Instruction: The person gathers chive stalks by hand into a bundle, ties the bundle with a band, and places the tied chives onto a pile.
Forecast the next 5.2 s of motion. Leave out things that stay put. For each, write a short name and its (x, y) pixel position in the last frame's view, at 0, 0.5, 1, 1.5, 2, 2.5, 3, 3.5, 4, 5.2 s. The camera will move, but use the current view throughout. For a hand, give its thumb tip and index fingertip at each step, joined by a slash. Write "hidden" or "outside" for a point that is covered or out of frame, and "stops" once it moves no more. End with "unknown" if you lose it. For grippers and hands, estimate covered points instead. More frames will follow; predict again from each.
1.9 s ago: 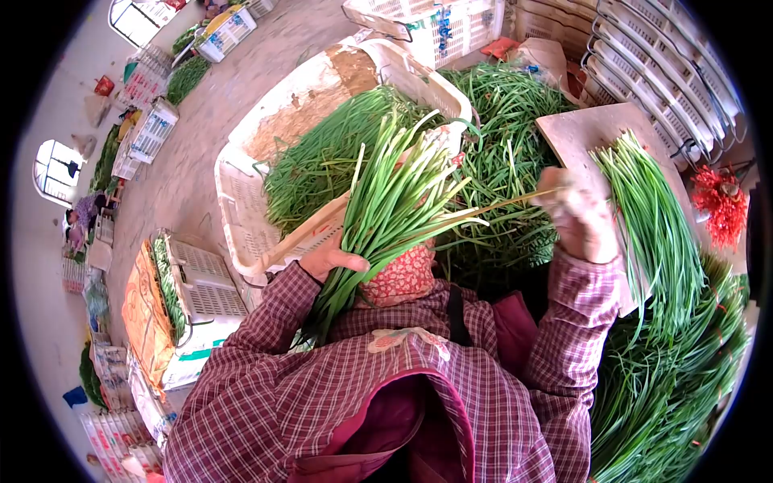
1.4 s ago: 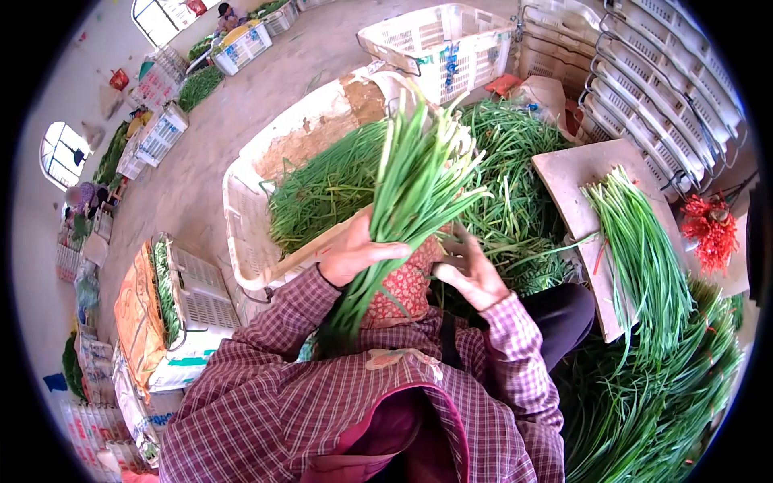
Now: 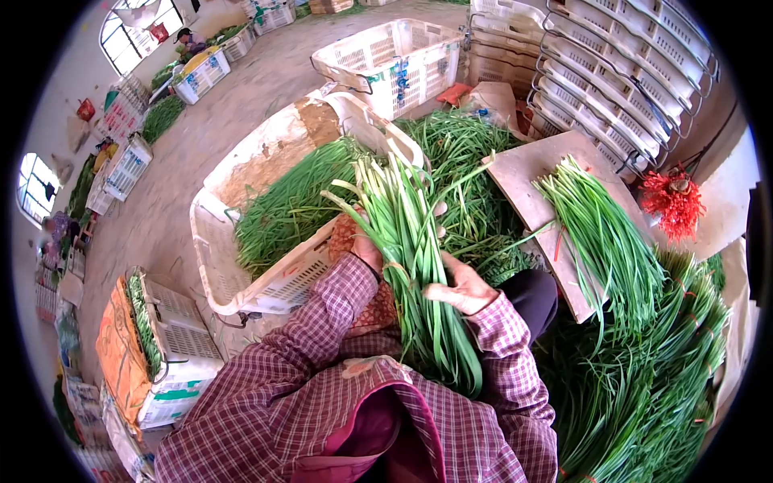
bunch of green chives: (417, 266) (428, 262) (424, 269) (423, 270) (420, 267) (426, 261) (427, 262) (416, 262) (432, 257) (438, 270)
left hand: (363, 203)/(417, 189) (386, 206)/(413, 204) (371, 198)/(418, 179) (380, 212)/(438, 191) (382, 196)/(428, 181) (401, 212)/(436, 200) (388, 199)/(422, 187) (392, 204)/(423, 198) (414, 209)/(419, 195) (409, 205)/(419, 197)
right hand: (421, 299)/(427, 244) (421, 172)/(421, 171) (517, 145)/(514, 152) (520, 142)/(511, 147) (556, 97)/(549, 104) (416, 186)/(427, 179) (495, 161)/(490, 159) (563, 130)/(555, 137) (400, 180)/(426, 151) (479, 155)/(480, 156)

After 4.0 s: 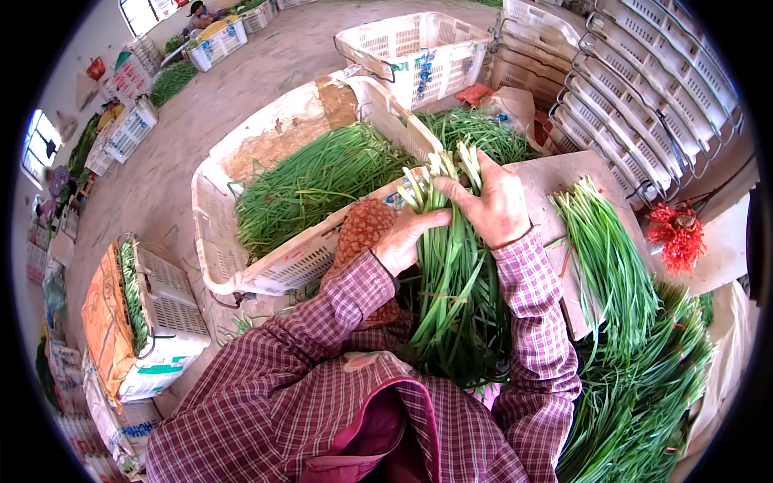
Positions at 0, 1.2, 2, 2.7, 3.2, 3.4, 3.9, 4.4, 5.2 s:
bunch of green chives: (455, 263) (458, 277) (443, 274) (437, 276) (444, 262) (445, 259) (443, 266) (362, 222) (410, 268)
left hand: (442, 211)/(447, 197) (437, 206)/(446, 199) (435, 210)/(441, 201) (419, 204)/(423, 200) (433, 215)/(438, 195) (441, 220)/(439, 190) (424, 202)/(432, 194) (306, 117)/(314, 113) (378, 184)/(410, 173)
right hand: (437, 181)/(466, 155) (517, 168)/(517, 169) (576, 138)/(579, 127) (540, 135)/(540, 123) (442, 183)/(449, 165) (425, 188)/(431, 169) (477, 186)/(467, 183) (682, 186)/(673, 192) (408, 211)/(420, 189)

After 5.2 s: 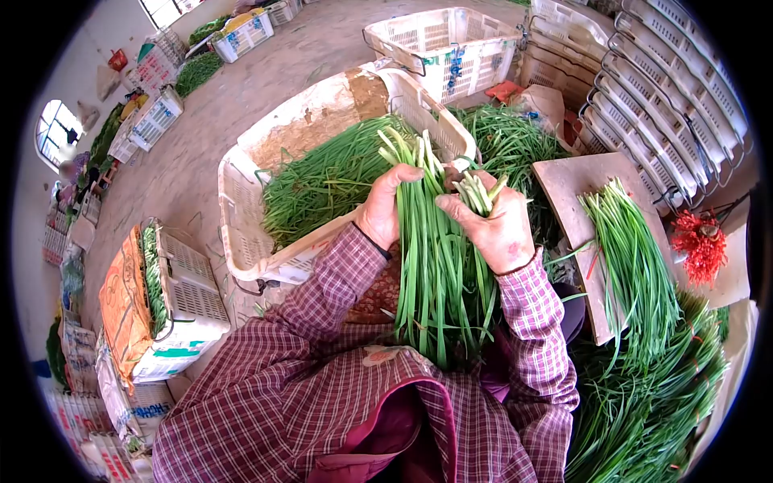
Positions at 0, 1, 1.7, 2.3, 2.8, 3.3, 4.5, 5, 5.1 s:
bunch of green chives: (441, 260) (434, 266) (438, 267) (447, 262) (452, 266) (466, 266) (499, 248) (592, 170) (596, 189)
left hand: (411, 174)/(444, 164) (424, 185)/(459, 176) (431, 205)/(453, 186) (469, 214)/(471, 190) (447, 201)/(456, 194) (470, 222)/(480, 199) (501, 228)/(509, 207) (416, 216)/(429, 195) (403, 158)/(409, 125)
right hand: (443, 201)/(454, 180) (438, 230)/(450, 222) (452, 228)/(453, 227) (475, 158)/(484, 148) (560, 159)/(554, 153) (466, 200)/(466, 178) (517, 174)/(522, 159) (661, 104)/(666, 100) (632, 113)/(631, 109)

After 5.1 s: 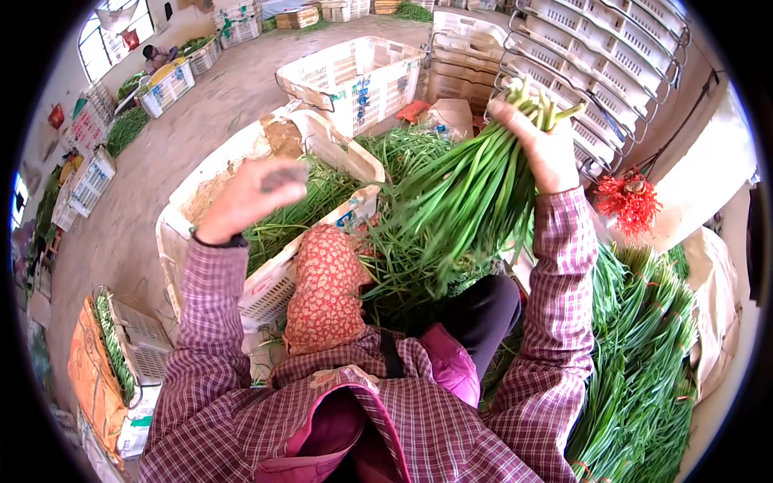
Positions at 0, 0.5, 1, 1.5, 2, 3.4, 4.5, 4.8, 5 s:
bunch of green chives: (477, 181) (383, 278) (384, 296) (365, 287) (361, 287) (311, 195) (262, 143) (233, 95) (191, 69)
left hand: (305, 194)/(309, 164) (396, 211)/(415, 197) (395, 237)/(401, 226) (376, 213)/(393, 211) (376, 214)/(389, 209) (247, 81)/(259, 75) (195, 43)/(201, 43) (212, 16)/(210, 11) (301, 57)/(304, 46)
right hand: (496, 106)/(502, 101) (373, 195)/(415, 132) (365, 197)/(363, 179) (420, 211)/(436, 193) (386, 241)/(390, 232) (394, 235)/(392, 204) (455, 217)/(460, 215) (470, 220)/(474, 213) (455, 208)/(458, 206)

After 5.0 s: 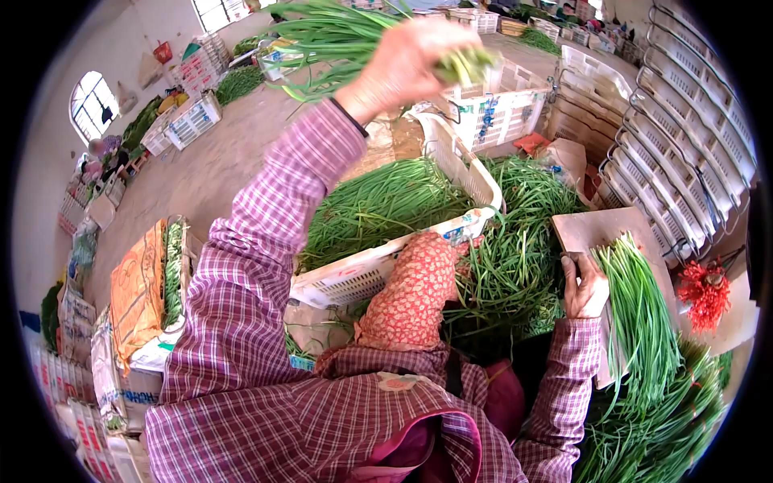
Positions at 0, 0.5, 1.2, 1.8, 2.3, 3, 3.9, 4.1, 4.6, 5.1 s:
bunch of green chives: (356, 42) (426, 276) (416, 273) (416, 279) (415, 282) stops
left hand: (473, 68)/(478, 58) (467, 364)/(465, 358) (467, 362)/(477, 357) (466, 367)/(483, 355) (461, 361)/(480, 354) (473, 358)/(486, 348) (454, 365)/(458, 360) (462, 363)/(472, 365) (444, 366)/(448, 366) (454, 365)/(456, 361)
right hand: (568, 258)/(570, 256) (533, 304)/(537, 305) (427, 299)/(425, 292) (444, 295)/(442, 289) (435, 302)/(440, 296) (472, 298)/(475, 300) (501, 285)/(502, 279) (443, 316)/(445, 306) (441, 322)/(445, 319) (467, 292)/(474, 291)

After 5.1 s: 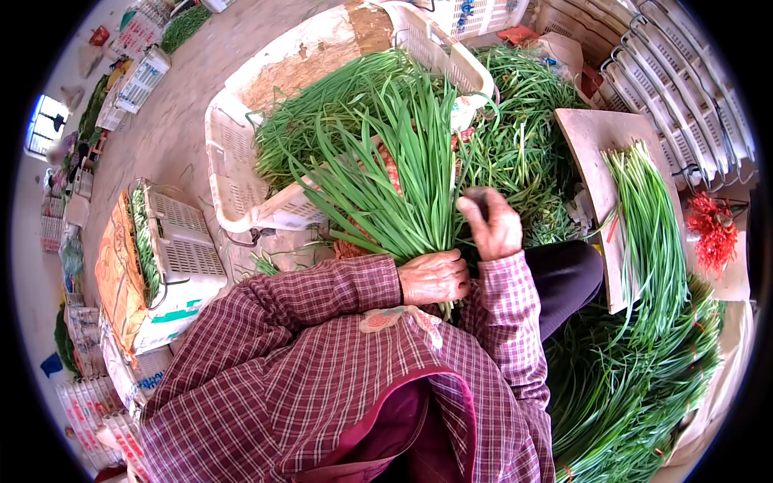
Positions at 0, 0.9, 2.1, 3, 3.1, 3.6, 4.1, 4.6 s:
bunch of green chives: (401, 193) (409, 194) (401, 193) (395, 193) (395, 192) (400, 187) (402, 172) (401, 165)
left hand: (453, 286)/(456, 281) (459, 286)/(458, 284) (455, 289)/(458, 284) (462, 282)/(475, 275) (465, 290)/(475, 281) (454, 285)/(455, 279) (469, 286)/(477, 279) (477, 293)/(479, 287)
right hand: (463, 200)/(471, 196) (488, 211)/(486, 211) (530, 212)/(530, 204) (423, 212)/(426, 208) (431, 201)/(433, 202) (501, 177)/(503, 165) (322, 205)/(341, 193) (324, 178)/(330, 168)

